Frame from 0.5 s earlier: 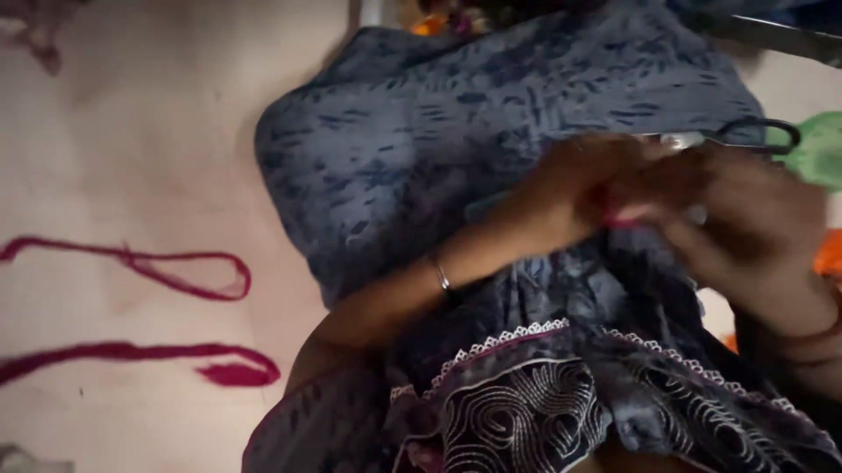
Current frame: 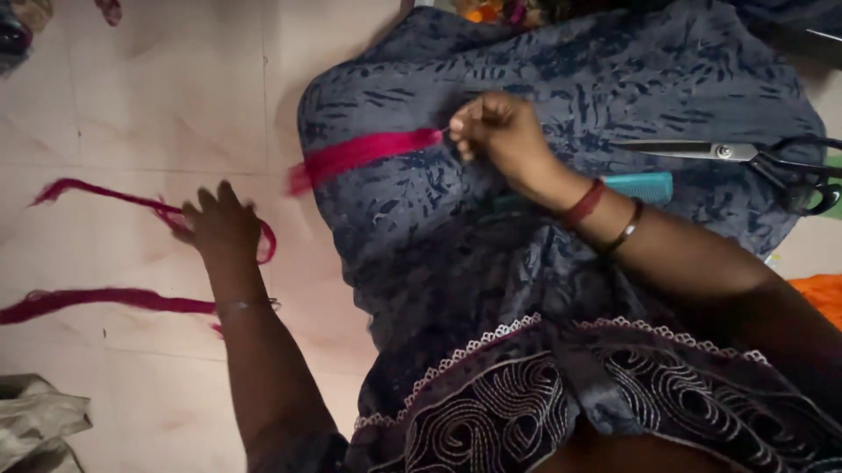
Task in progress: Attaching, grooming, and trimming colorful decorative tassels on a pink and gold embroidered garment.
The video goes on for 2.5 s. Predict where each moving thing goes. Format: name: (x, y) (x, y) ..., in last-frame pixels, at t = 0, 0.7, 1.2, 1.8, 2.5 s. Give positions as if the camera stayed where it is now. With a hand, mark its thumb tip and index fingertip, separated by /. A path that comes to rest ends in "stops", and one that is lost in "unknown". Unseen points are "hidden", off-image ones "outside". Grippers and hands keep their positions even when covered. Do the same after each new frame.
short pink tassel: (362, 154) (367, 193) stops
turquoise comb: (621, 189) (619, 205) (595, 215) (558, 159) (615, 159)
black-handled scissors: (743, 155) (744, 214) (706, 240) stops
left hand: (243, 197)/(229, 174) (584, 200)/(586, 180) (562, 221)/(558, 204) (518, 166)/(523, 137) (632, 146)/(637, 126)
right hand: (462, 124)/(462, 116) (711, 231)/(733, 219) (816, 286)/(821, 294) (788, 299)/(781, 284) outside

